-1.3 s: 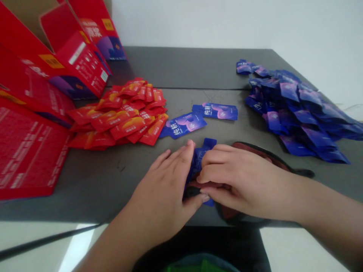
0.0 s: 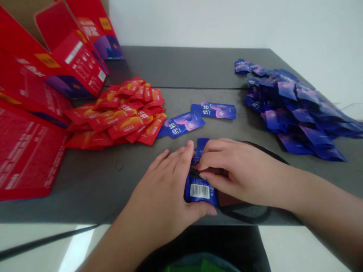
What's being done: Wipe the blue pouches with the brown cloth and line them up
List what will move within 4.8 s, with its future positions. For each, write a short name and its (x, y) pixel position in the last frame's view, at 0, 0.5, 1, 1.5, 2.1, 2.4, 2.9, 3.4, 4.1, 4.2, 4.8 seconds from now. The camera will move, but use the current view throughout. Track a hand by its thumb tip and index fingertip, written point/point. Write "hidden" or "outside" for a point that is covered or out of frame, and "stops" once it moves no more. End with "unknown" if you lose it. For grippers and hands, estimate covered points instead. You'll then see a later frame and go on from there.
brown cloth with black trim: (233, 195) (231, 169) (240, 201) (233, 171) (243, 207) (237, 189) (238, 163) (235, 153) stops
blue pouch: (201, 175) (204, 174) (199, 167) (201, 173) (198, 168) (201, 176) (211, 208) (205, 128) (327, 92) (310, 100) (320, 103)
blue pouch: (182, 125) (182, 125) (182, 125) (182, 125) (182, 125) (182, 125) (182, 125) (184, 122) (188, 117) (187, 119) (184, 120)
left hand: (210, 209)/(195, 148) (204, 190)/(196, 149) (202, 197)/(195, 146) (203, 195)/(195, 150) (204, 198)/(194, 146) (204, 196)/(193, 147) (202, 223)/(208, 194) (175, 131)/(190, 140) (204, 131)/(196, 124) (200, 133)/(196, 125) (193, 138)/(190, 129)
right hand: (202, 175)/(205, 178) (213, 144)/(210, 143) (205, 192)/(204, 194) (214, 143)/(213, 143) (210, 191)/(206, 193) (207, 164)/(205, 162) (217, 135)/(218, 137) (269, 95)/(228, 114) (334, 85)/(329, 83) (318, 92)/(320, 87) (323, 94)/(321, 82)

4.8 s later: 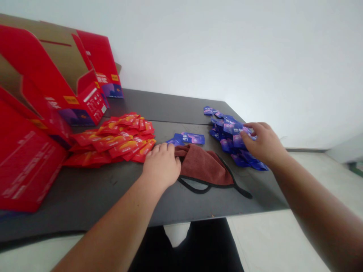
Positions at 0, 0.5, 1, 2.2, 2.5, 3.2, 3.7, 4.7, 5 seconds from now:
brown cloth with black trim: (204, 167) (204, 167) (204, 167) (195, 168) (210, 162) (211, 161) (206, 186) (206, 197) (204, 196)
blue pouch: (169, 144) (170, 144) (172, 143) (174, 158) (171, 167) (184, 186) (178, 173) (175, 179) (175, 180)
left hand: (176, 156)/(173, 151) (177, 156)/(173, 151) (177, 156)/(173, 152) (161, 175)/(174, 167) (159, 180)/(168, 162) (197, 203)/(185, 171) (194, 208)/(178, 160) (171, 202)/(174, 165) (174, 200)/(174, 164)
right hand: (241, 132)/(241, 126) (239, 146)/(234, 136) (255, 160)/(246, 147) (197, 173)/(189, 156) (204, 157)/(200, 150) (208, 154)/(204, 142) (180, 190)/(178, 194) (178, 201)/(180, 201) (176, 192)/(182, 194)

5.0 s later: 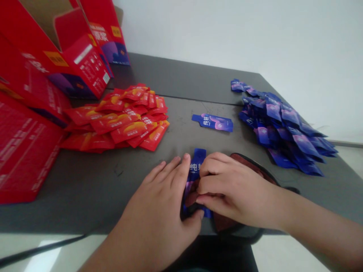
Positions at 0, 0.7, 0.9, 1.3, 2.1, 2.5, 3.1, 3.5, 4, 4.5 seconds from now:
brown cloth with black trim: (233, 204) (235, 207) (240, 220) (230, 190) (234, 224) (222, 180) (235, 169) (241, 166) (245, 162) (247, 167)
blue pouch: (195, 180) (198, 187) (198, 182) (199, 189) (197, 180) (200, 188) (210, 170) (217, 163) (222, 154) (198, 174)
left hand: (191, 204)/(194, 158) (203, 217)/(193, 160) (202, 217)/(192, 159) (204, 213)/(193, 160) (200, 211)/(192, 159) (204, 211)/(200, 164) (185, 186)/(194, 178) (217, 197)/(224, 187) (233, 190)/(228, 184) (218, 196)/(214, 171)
right hand: (198, 200)/(205, 201) (214, 188)/(207, 181) (206, 213)/(198, 213) (200, 171)/(199, 174) (199, 213)/(199, 215) (207, 152)/(207, 157) (230, 133)/(231, 137) (239, 129)/(239, 134) (246, 125)/(248, 131) (247, 127)/(249, 132)

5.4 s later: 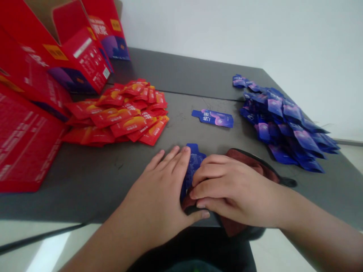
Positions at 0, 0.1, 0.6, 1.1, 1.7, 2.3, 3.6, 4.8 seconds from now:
brown cloth with black trim: (238, 196) (237, 196) (226, 186) (237, 215) (226, 189) (230, 214) (230, 214) (231, 209)
blue pouch: (192, 172) (191, 171) (195, 178) (192, 172) (196, 179) (195, 169) (195, 167) (193, 173)
left hand: (205, 212)/(190, 152) (205, 211)/(190, 152) (207, 208)/(190, 150) (204, 208)/(190, 149) (206, 206)/(189, 149) (203, 197)/(190, 149) (205, 209)/(191, 149) (202, 202)/(190, 150)
right hand: (197, 205)/(190, 203) (195, 203)/(190, 202) (195, 162)/(194, 165) (203, 193)/(193, 198) (196, 164)/(196, 171) (206, 186)/(197, 185) (194, 196)/(189, 199) (196, 191)/(194, 193)

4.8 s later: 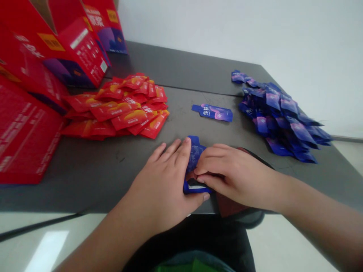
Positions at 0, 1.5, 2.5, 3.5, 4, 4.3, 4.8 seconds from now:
brown cloth with black trim: (231, 198) (224, 174) (222, 167) (233, 158) (233, 158) (233, 158) (220, 155)
blue pouch: (195, 165) (198, 170) (199, 169) (331, 107) (287, 107) (287, 109) hidden
blue pouch: (213, 113) (213, 113) (213, 113) (213, 113) (220, 113) (221, 110) (213, 107)
left hand: (203, 192)/(192, 143) (204, 194)/(193, 147) (205, 189)/(200, 153) (276, 155)/(260, 120) (218, 120)/(214, 110) (218, 118)/(214, 109) (211, 120)/(207, 111)
right hand: (198, 181)/(197, 182) (200, 150)/(200, 152) (201, 140)/(203, 142) (308, 115)/(296, 104) (278, 109)/(279, 103) (282, 107)/(285, 101) (224, 160)/(216, 138)

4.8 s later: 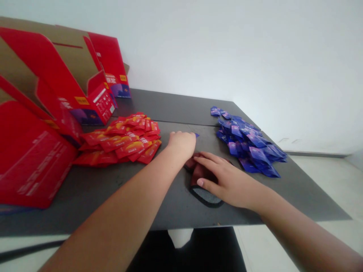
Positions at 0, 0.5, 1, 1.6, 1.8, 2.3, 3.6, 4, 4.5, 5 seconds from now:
brown cloth with black trim: (204, 175) (224, 178) (207, 211) (209, 208) (208, 193) (204, 179) (200, 186) (204, 203) (202, 170) (212, 170)
blue pouch: (194, 136) (184, 194) (186, 185) (181, 187) (182, 194) (182, 191) (179, 191) (179, 181) (186, 190) (178, 164)
left hand: (194, 146)/(191, 139) (172, 180)/(187, 183) (194, 223)/(182, 170) (193, 224)/(181, 167) (193, 223)/(180, 167) (185, 208)/(179, 167) (180, 200)/(179, 167) (179, 205)/(179, 166) (199, 219)/(187, 176) (175, 186)/(182, 171)
right hand: (201, 178)/(195, 160) (219, 179)/(210, 163) (207, 209)/(185, 199) (181, 195)/(180, 199) (183, 182)/(184, 185) (189, 174)/(183, 171) (187, 183)/(181, 182) (180, 196)/(180, 198) (191, 160)/(191, 160) (201, 149)/(205, 150)

